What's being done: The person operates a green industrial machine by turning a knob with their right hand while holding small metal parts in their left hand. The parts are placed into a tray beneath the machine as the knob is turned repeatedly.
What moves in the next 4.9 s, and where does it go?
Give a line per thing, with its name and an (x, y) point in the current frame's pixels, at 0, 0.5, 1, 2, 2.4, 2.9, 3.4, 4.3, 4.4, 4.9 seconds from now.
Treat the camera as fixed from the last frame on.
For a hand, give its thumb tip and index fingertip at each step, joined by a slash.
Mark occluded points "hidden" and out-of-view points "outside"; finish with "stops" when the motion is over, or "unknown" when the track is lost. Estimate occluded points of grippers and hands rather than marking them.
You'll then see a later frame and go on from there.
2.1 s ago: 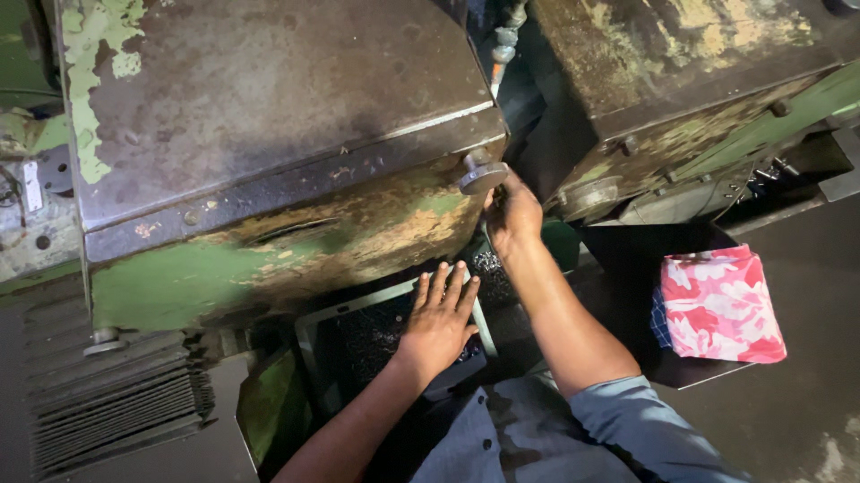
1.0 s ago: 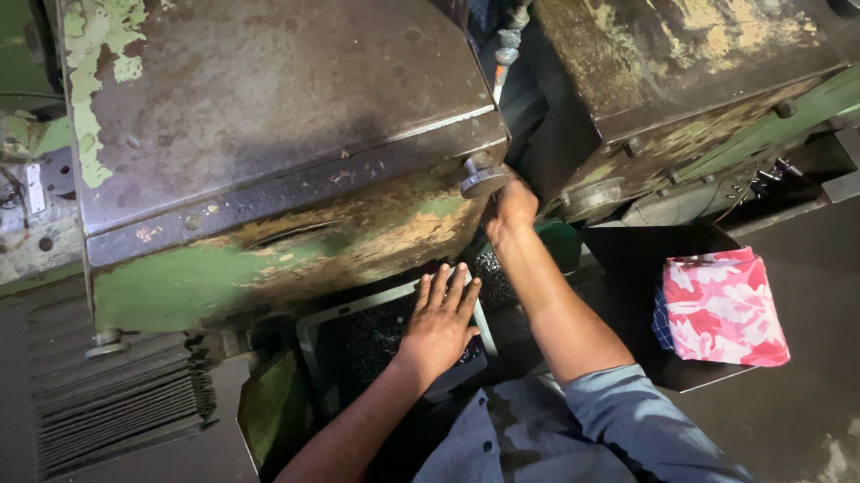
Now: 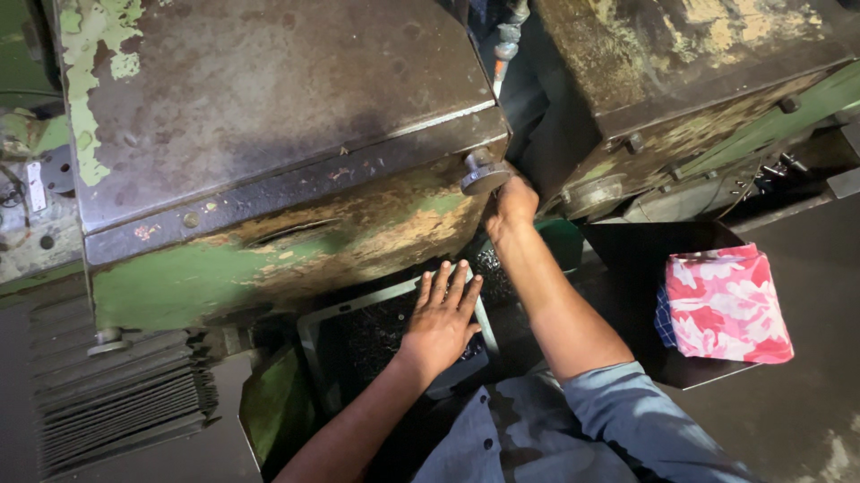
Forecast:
right hand: (500, 163)/(493, 159) (498, 164)/(493, 157) (520, 181)/(509, 176) (510, 173)/(505, 163) (515, 173)/(507, 164) (505, 164)/(500, 159) (502, 164)/(496, 156) (498, 164)/(492, 156) (498, 166)/(492, 158) (512, 169)/(503, 165)

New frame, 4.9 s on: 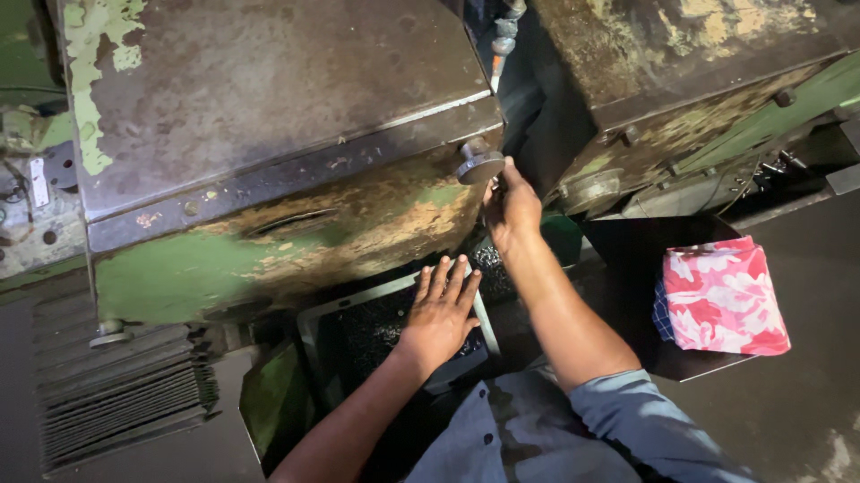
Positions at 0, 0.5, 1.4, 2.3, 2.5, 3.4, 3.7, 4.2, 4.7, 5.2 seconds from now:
left hand: (478, 322)/(476, 272) (480, 323)/(476, 273) (478, 325)/(476, 274) (480, 323)/(477, 274) (479, 323)/(477, 274) (478, 323)/(476, 274) (478, 323)/(476, 273) (483, 326)/(477, 277) (583, 359)/(574, 331) (567, 359)/(553, 329)

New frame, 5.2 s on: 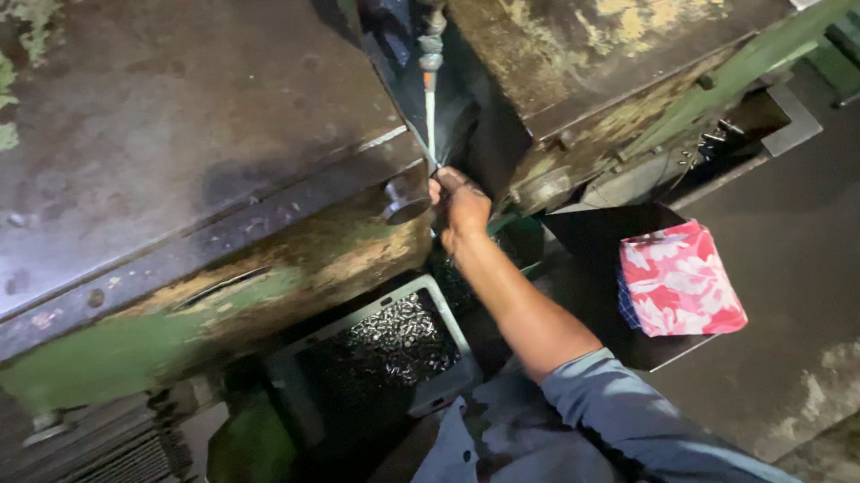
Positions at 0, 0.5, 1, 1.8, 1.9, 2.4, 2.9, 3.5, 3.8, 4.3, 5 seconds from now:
left hand: (516, 370)/(502, 339) (501, 446)/(489, 400) (444, 341)/(432, 285) stops
right hand: (443, 172)/(439, 170) (436, 169)/(433, 166) (440, 170)/(434, 161) (443, 170)/(438, 166) (443, 174)/(437, 169) (452, 188)/(442, 176) (441, 191)/(435, 180) (448, 173)/(436, 169) (448, 177)/(439, 169) (443, 174)/(438, 171) (439, 172)/(437, 171)

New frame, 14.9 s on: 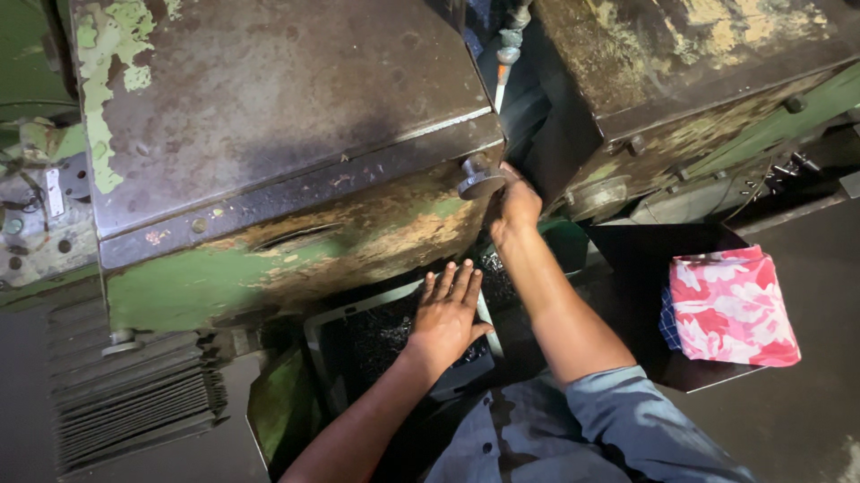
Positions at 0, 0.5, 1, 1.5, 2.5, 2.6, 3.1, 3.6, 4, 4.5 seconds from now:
right hand: (501, 169)/(497, 160) (508, 163)/(500, 160) (505, 164)/(499, 159) (504, 165)/(499, 160) (519, 178)/(509, 174) (516, 177)/(505, 172) (501, 176)/(496, 165) (510, 171)/(506, 163) (509, 175)/(500, 160) (504, 168)/(500, 159)

